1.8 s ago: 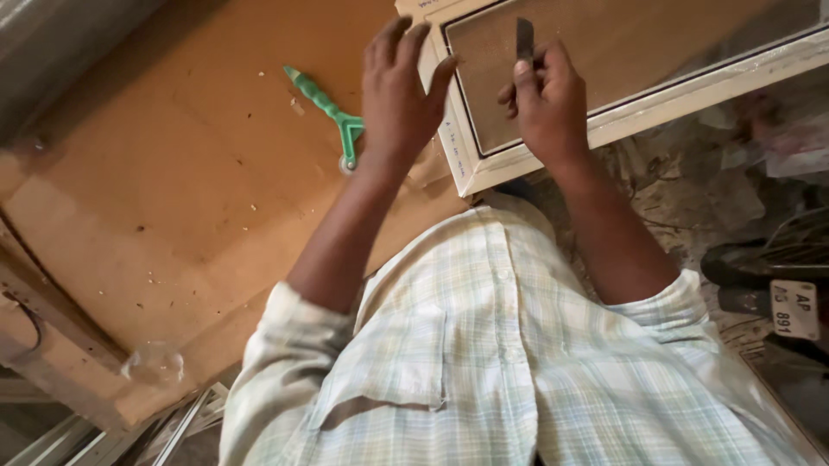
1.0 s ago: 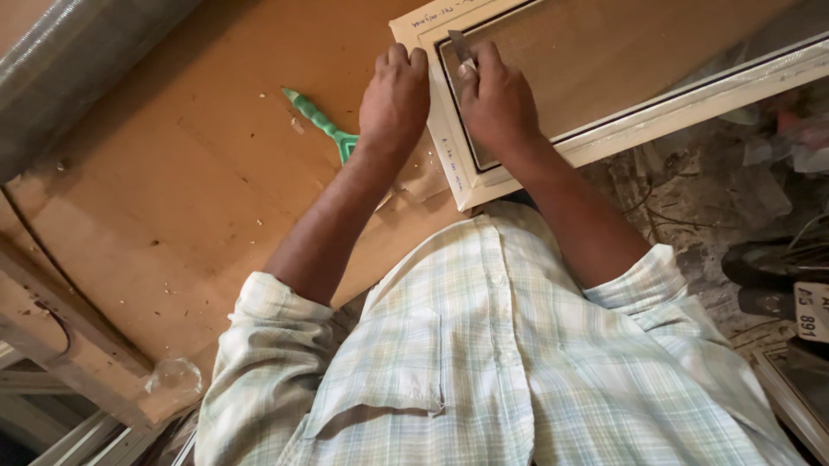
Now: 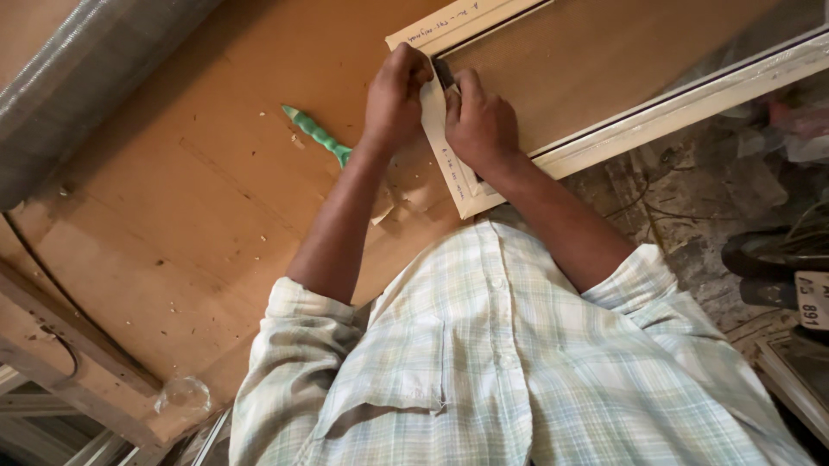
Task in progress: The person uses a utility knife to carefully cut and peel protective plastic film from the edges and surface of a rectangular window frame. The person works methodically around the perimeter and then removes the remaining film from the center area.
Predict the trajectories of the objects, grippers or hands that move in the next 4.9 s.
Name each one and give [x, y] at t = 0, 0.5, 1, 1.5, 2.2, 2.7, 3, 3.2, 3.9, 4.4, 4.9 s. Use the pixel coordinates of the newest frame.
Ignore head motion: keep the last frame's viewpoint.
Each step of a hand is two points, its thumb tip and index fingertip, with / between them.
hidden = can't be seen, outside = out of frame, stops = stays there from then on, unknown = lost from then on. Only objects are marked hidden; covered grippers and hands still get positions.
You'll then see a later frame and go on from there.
utility knife blade: [448, 82] [449, 89] [514, 102] [458, 67] [522, 100] [500, 165] [508, 175] [501, 175] [499, 166] [622, 186] [581, 159]
cream rectangular window frame: [635, 54] [640, 53] [621, 53] [621, 53] [586, 56] [562, 68] [566, 68] [556, 71] [556, 74] [593, 60] [593, 60]
left hand: [415, 75]/[418, 66] [410, 77]/[415, 66] [254, 109]/[251, 111] [320, 157]/[296, 151] [472, 158]/[448, 136] [472, 177]/[458, 164] [479, 160]/[473, 158] [480, 164]/[479, 161] [479, 164]/[474, 163] [411, 222]/[396, 209] [414, 246]/[403, 239]
right hand: [447, 92]/[455, 82] [459, 112]/[463, 92] [504, 117]/[512, 110] [454, 76]/[458, 76] [513, 116]/[517, 108] [502, 176]/[510, 168] [509, 188]/[517, 175] [505, 190]/[513, 189] [502, 185]/[512, 185] [614, 201]/[619, 212] [582, 175]/[592, 178]

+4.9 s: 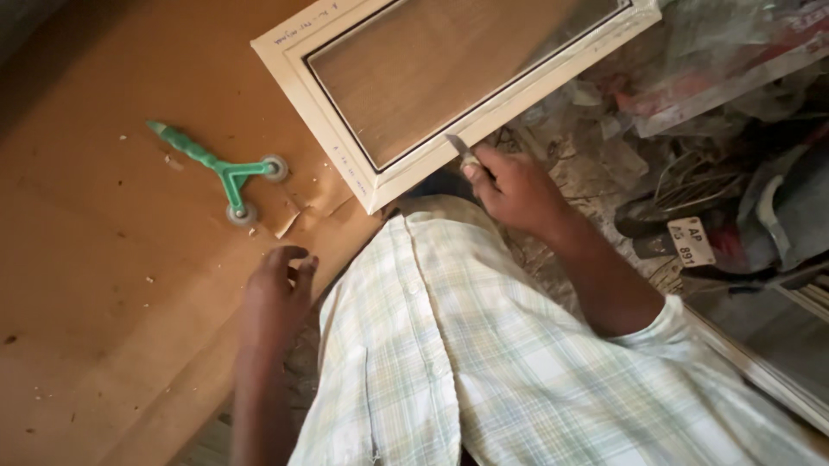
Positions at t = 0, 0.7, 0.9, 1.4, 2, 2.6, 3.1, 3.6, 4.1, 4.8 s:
utility knife blade: [466, 155] [307, 156] [250, 193] [254, 206] [271, 201] [325, 186] [266, 185] [264, 185] [373, 149] [305, 150]
cream rectangular window frame: [460, 54] [349, 102] [341, 101] [341, 107] [346, 113] [354, 109] [320, 120] [321, 121] [310, 106] [280, 97]
translucent plastic strip: hidden hidden [323, 214] [315, 216] [318, 215] [317, 216] [280, 205] [281, 205] [273, 222] [340, 173]
left hand: [314, 259]/[302, 253] [236, 229]/[276, 235] [236, 219]/[274, 232] [258, 220]/[272, 228] [261, 220]/[265, 225] [273, 232]/[273, 236] [214, 212]/[244, 223] [242, 207]/[238, 216] [245, 232]/[240, 225] [279, 177]/[302, 195]
right hand: [469, 170]/[479, 172] [314, 165]/[317, 156] [254, 194]/[265, 189] [256, 206]/[272, 198] [285, 197]/[295, 193] [326, 181]/[331, 180] [267, 186]/[285, 179] [269, 184]/[291, 174] [371, 155]/[385, 146] [308, 151]/[316, 143]

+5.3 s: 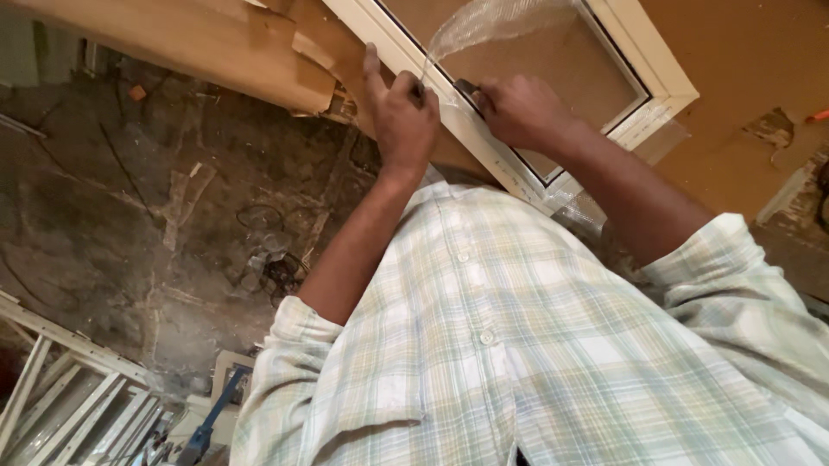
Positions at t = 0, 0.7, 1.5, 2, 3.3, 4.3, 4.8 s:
utility knife blade: [471, 93] [471, 96] [470, 92] [541, 151] [516, 99] [524, 129] [516, 106]
cream rectangular window frame: [505, 41] [511, 43] [510, 45] [519, 47] [516, 31] [504, 30] [521, 34]
translucent plastic strip: [460, 32] [439, 27] [440, 32] [472, 26] [417, 32] [531, 45] [548, 69]
left hand: [426, 84]/[419, 86] [411, 85]/[406, 85] [415, 87]/[408, 85] [403, 87]/[399, 93] [488, 110]/[475, 140] [458, 127]/[451, 129] [464, 136]/[416, 64]
right hand: [479, 97]/[485, 101] [483, 101]/[490, 105] [478, 98]/[490, 107] [565, 161]/[555, 156] [526, 113]/[532, 107] [534, 135]/[536, 137] [525, 114]/[530, 115]

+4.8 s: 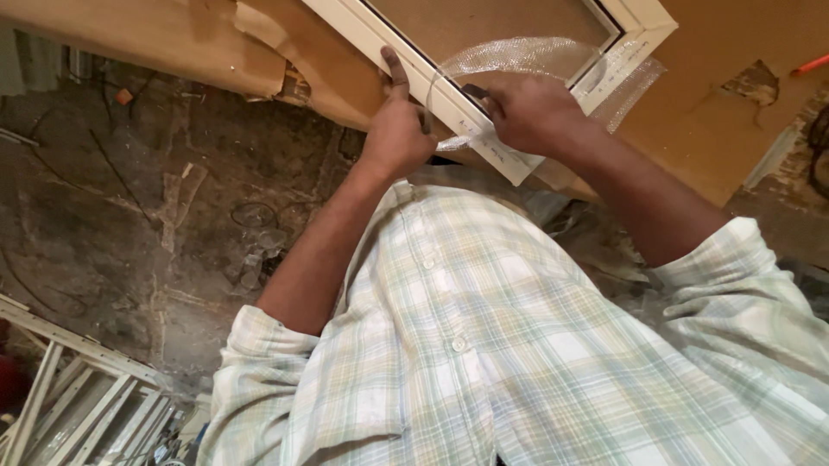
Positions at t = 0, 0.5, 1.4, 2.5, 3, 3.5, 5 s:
utility knife blade: [481, 96] [497, 123] hidden [596, 98] [558, 35] [523, 30] [583, 108]
cream rectangular window frame: [486, 23] [493, 36] [463, 25] [455, 44] [413, 6] outside outside
translucent plastic strip: [505, 54] [506, 65] [432, 9] [283, 180] [255, 176] stops
left hand: [431, 127]/[377, 51] [426, 128]/[423, 131] [375, 130]/[379, 121] [318, 157]/[318, 153] [372, 206]/[381, 204] [366, 195]/[362, 167] [398, 11]/[379, 1]
right hand: [489, 103]/[496, 106] [523, 136]/[524, 138] [605, 254]/[615, 253] [594, 110]/[603, 110] [532, 61]/[557, 59] [493, 49]/[519, 56] [550, 105]/[561, 118]

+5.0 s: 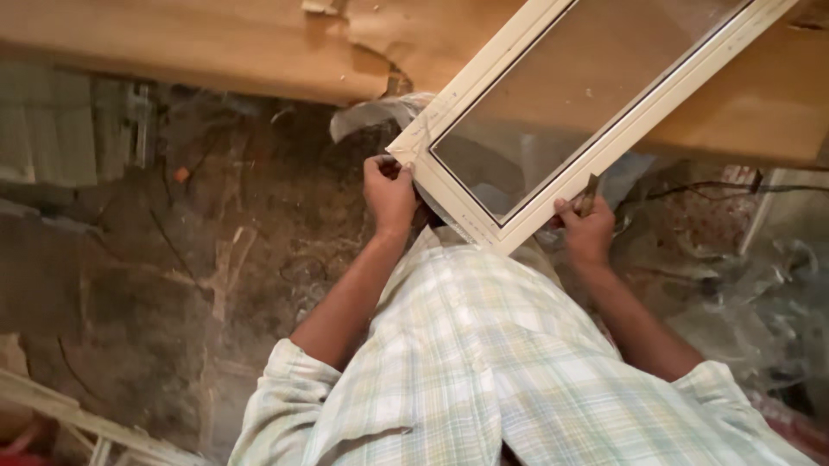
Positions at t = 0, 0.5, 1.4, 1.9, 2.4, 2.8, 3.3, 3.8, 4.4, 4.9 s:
utility knife blade: [588, 197] [528, 153] [410, 65] [401, 58] [404, 67] [412, 64] [417, 86] [437, 152] [448, 102] [447, 104]
cream rectangular window frame: [589, 78] [567, 57] [553, 57] [547, 55] [537, 77] [542, 86] [549, 95] [565, 100] [570, 84] [562, 89]
translucent plastic strip: [378, 116] [378, 116] outside [398, 4] [393, 9] [405, 12] [412, 23] [430, 47] [455, 59] [448, 64]
left hand: [408, 161]/[392, 157] [381, 45]/[382, 50] [375, 47]/[372, 44] [370, 45]/[368, 38] [366, 44]/[366, 39] [378, 48]/[369, 37] [381, 60]/[375, 43] [370, 70]/[375, 62] [418, 78]/[409, 82] [412, 85]/[412, 48]
right hand: [557, 199]/[570, 207] [499, 161]/[509, 165] [410, 69]/[417, 81] [399, 63]/[411, 73] [406, 74]/[413, 83] [415, 65]/[424, 71] [415, 91]/[421, 97] [436, 151]/[434, 146] [451, 101]/[454, 113] [450, 108]/[458, 118]

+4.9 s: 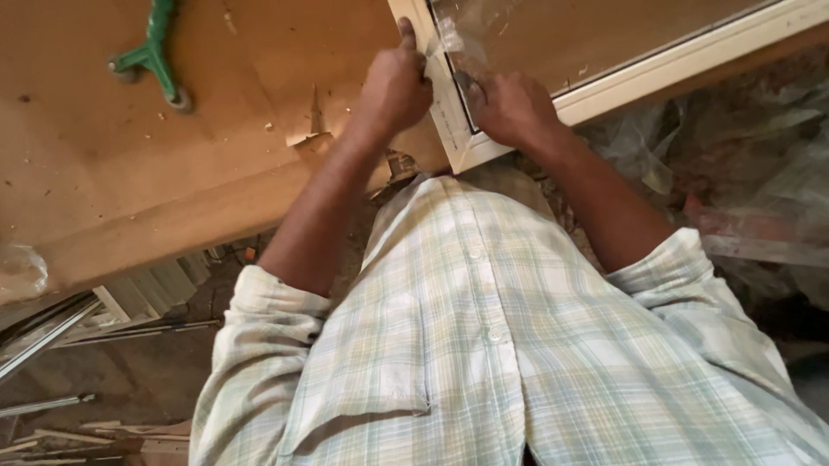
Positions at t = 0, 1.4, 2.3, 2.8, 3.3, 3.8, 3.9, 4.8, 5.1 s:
utility knife blade: [469, 85] [547, 50] [454, 64] [455, 64] [481, 84] [489, 81] [467, 56] [470, 68] [466, 73]
cream rectangular window frame: [609, 19] outside outside outside outside stops
translucent plastic strip: [456, 39] outside [484, 9] [486, 1] [410, 1] [352, 31] [352, 16] [450, 10] outside
left hand: [423, 77]/[410, 36] [399, 57]/[401, 33] [424, 56]/[422, 56] [416, 44]/[407, 18] [379, 34]/[388, 41] [295, 73]/[309, 76] [284, 68]/[307, 61] outside [415, 32]/[437, 2]
right hand: [473, 90]/[485, 95] [546, 54]/[543, 69] [457, 67]/[464, 75] [460, 76]/[467, 86] [483, 92]/[488, 103] [489, 86]/[492, 97] [471, 66]/[474, 77] [472, 74]/[477, 84] [467, 79]/[473, 87]

